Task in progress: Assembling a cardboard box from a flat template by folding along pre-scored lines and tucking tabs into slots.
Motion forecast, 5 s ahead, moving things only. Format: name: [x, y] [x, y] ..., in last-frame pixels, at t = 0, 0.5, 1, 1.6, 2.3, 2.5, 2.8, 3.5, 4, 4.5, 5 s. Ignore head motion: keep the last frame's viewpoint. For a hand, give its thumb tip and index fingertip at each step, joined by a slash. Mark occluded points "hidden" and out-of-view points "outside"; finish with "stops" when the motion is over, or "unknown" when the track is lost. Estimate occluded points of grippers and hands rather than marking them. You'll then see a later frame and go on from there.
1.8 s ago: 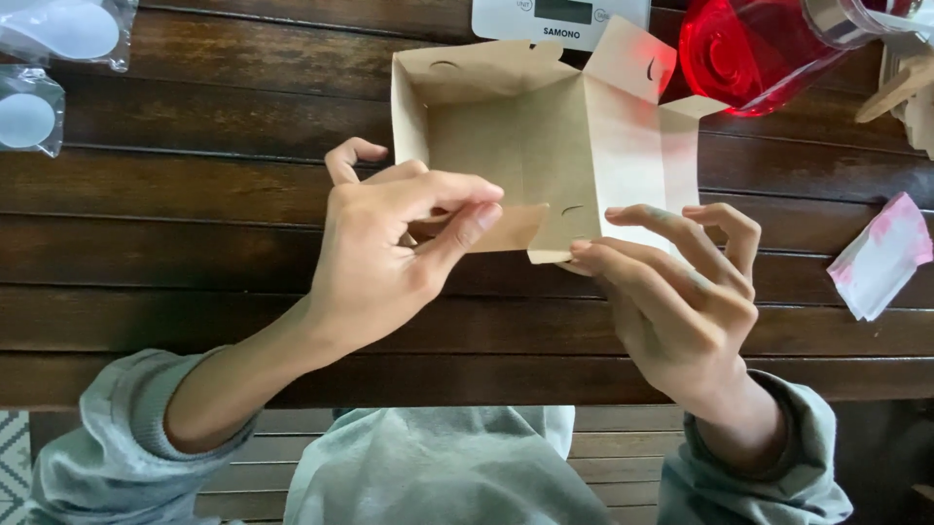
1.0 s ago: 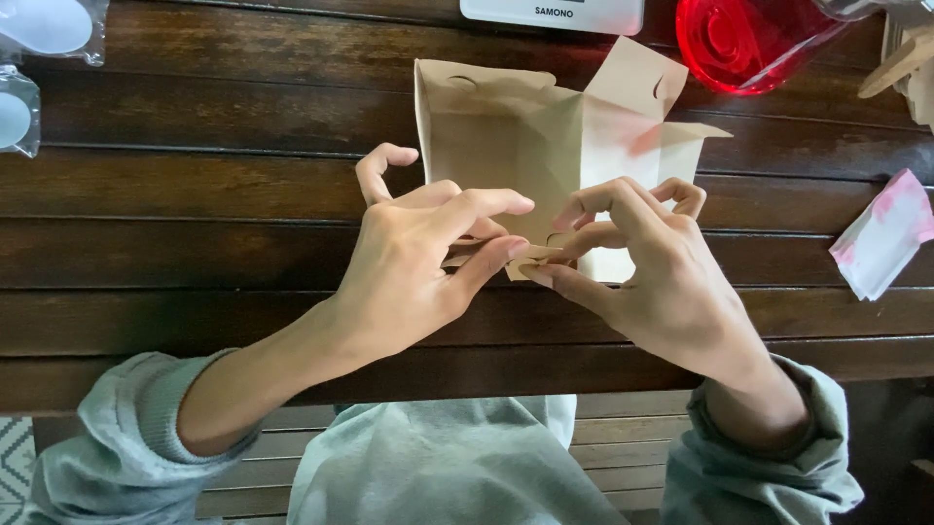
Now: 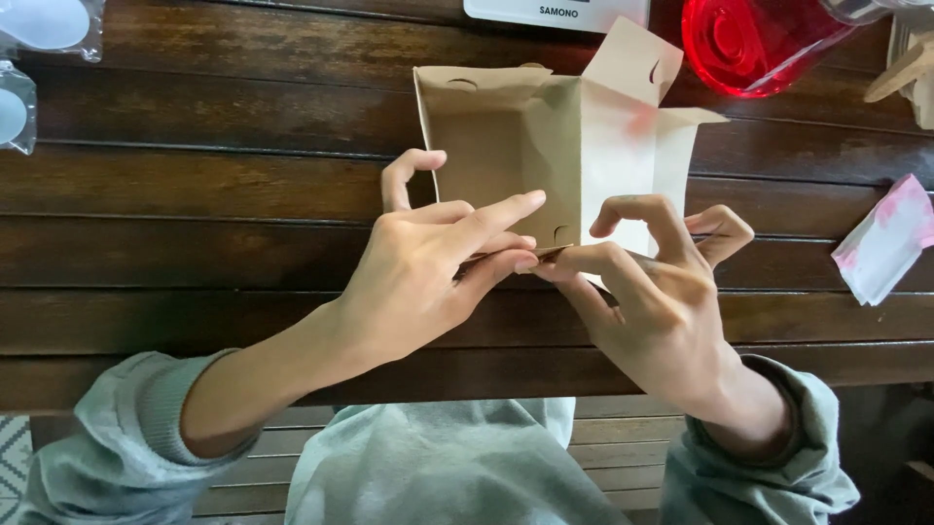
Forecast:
brown cardboard clamshell box: [558, 155] [552, 154] [542, 153] [539, 148] [545, 142] [557, 135] [562, 130] [560, 133] [565, 136] stops
left hand: [533, 256]/[536, 197] [544, 271]/[551, 219] [530, 247]/[552, 211] [524, 243]/[550, 211] [514, 250]/[556, 223] [500, 242]/[538, 207] [511, 240]/[541, 213] [509, 238]/[550, 228] [502, 230]/[544, 214] [504, 235]/[546, 218] [513, 243]/[550, 225]
right hand: [546, 254]/[556, 267] [565, 247]/[564, 276] [546, 256]/[555, 260] [552, 245]/[540, 251] [549, 240]/[552, 251] [554, 233]/[568, 246] [545, 241]/[552, 239] [553, 233]/[566, 246] [530, 257]/[549, 243] [561, 231]/[565, 249] [548, 225]/[557, 255]

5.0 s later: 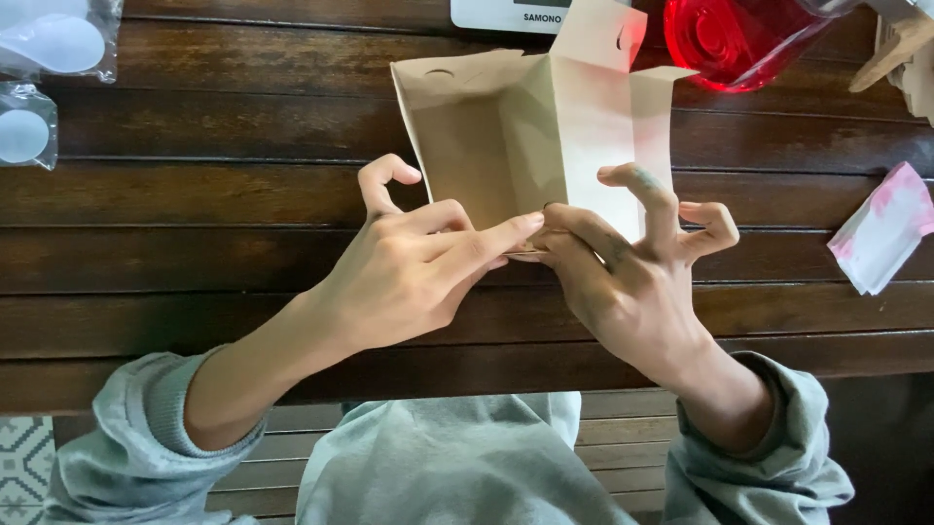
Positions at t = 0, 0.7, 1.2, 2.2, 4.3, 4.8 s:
brown cardboard clamshell box: [540, 139] [510, 157] [498, 156] [486, 196] stops
left hand: [503, 239]/[535, 219] [428, 150]/[434, 113] [391, 128]/[398, 82] [481, 293]/[475, 279] outside [431, 272]/[410, 228]
right hand: [535, 221]/[546, 249] [537, 238]/[528, 263] [559, 232]/[510, 242] [623, 348]/[603, 208] unknown

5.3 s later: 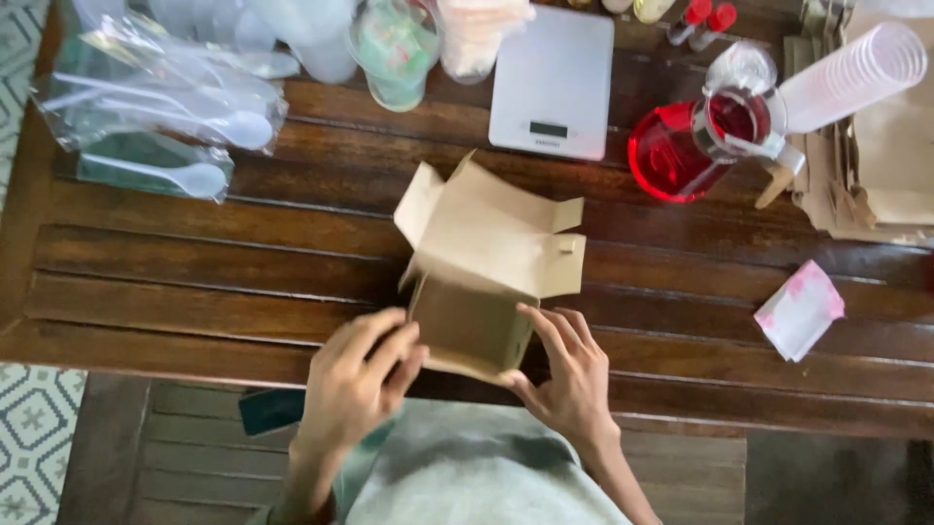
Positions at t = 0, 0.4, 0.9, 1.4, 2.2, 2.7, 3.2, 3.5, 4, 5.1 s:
brown cardboard clamshell box: [482, 280] [419, 306] [425, 287] [443, 282] [453, 261] [453, 249] [453, 254] [453, 250] stops
left hand: [427, 355]/[416, 334] [415, 410]/[439, 400] [464, 367]/[478, 368] [477, 360]/[495, 358] [491, 329]/[510, 311] [455, 337]/[449, 319] [467, 303]/[460, 319] [469, 298]/[466, 309] [489, 311]/[482, 321] [486, 309]/[472, 321]
right hand: [499, 377]/[521, 307] [508, 320]/[502, 275] [526, 274]/[530, 263] [541, 260]/[537, 246] [504, 337]/[514, 310] [543, 291]/[539, 303] [534, 295]/[535, 302] [526, 290]/[534, 297] [525, 285]/[526, 292] [511, 288]/[516, 298]

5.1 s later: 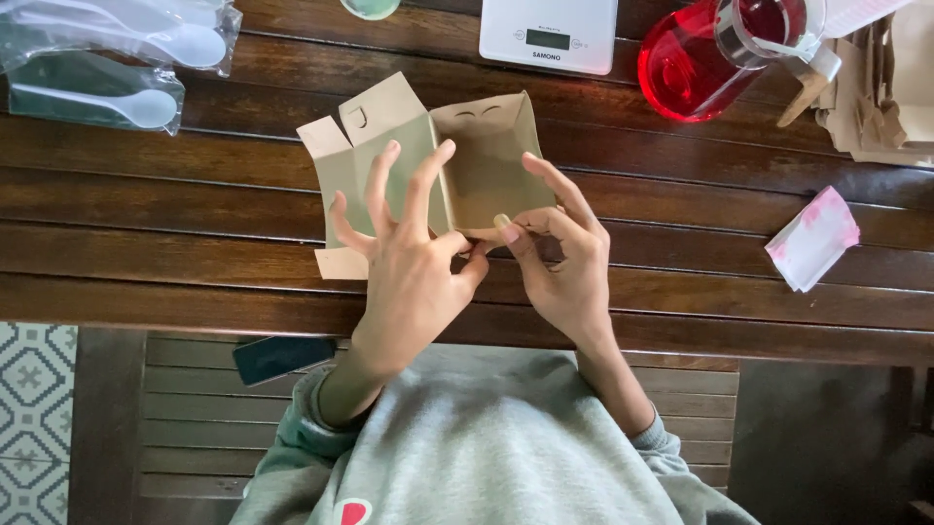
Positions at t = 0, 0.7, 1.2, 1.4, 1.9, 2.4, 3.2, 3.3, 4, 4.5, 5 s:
brown cardboard clamshell box: [430, 172] [430, 167] [434, 162] [437, 161] [440, 158] [438, 165] [468, 177] [473, 176] [471, 168] [489, 168] [498, 167]
left hand: [480, 246]/[465, 260] [482, 237]/[468, 251] [476, 224]/[468, 250] [476, 217]/[466, 249] [484, 207]/[470, 233] [481, 276]/[468, 255] [377, 279]/[368, 257] [368, 265]/[361, 231] [400, 251]/[399, 240] [423, 240]/[425, 235] [443, 236]/[423, 211]
right hand: [506, 220]/[512, 232] [509, 220]/[512, 231] [516, 220]/[516, 234] [513, 221]/[513, 234] [515, 221]/[514, 236] [510, 230]/[511, 234] [536, 238]/[543, 239] [546, 234]/[552, 238] [457, 265]/[463, 260] [480, 261]/[469, 270] [483, 265]/[472, 275]

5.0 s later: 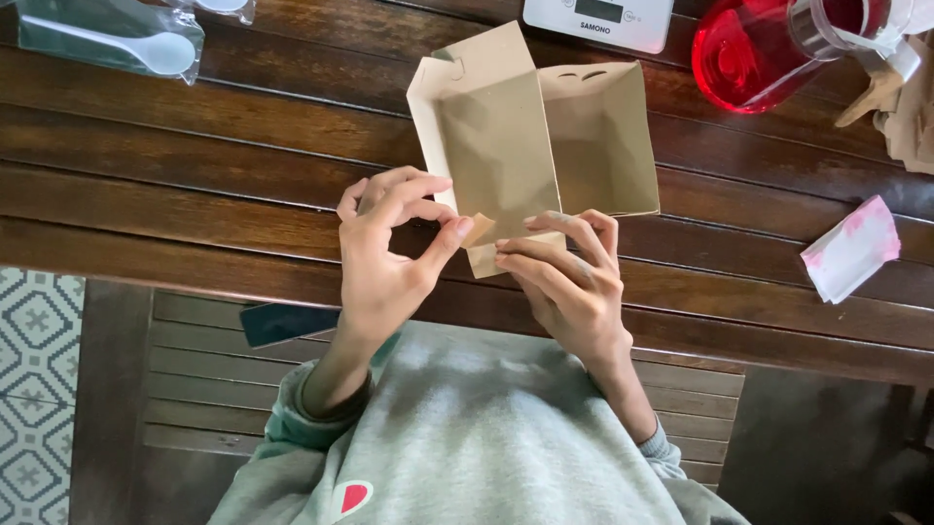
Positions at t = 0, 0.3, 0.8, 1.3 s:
left hand: [471, 218]/[452, 190] [477, 213]/[464, 190] [497, 218]/[485, 191] [503, 221]/[493, 188]

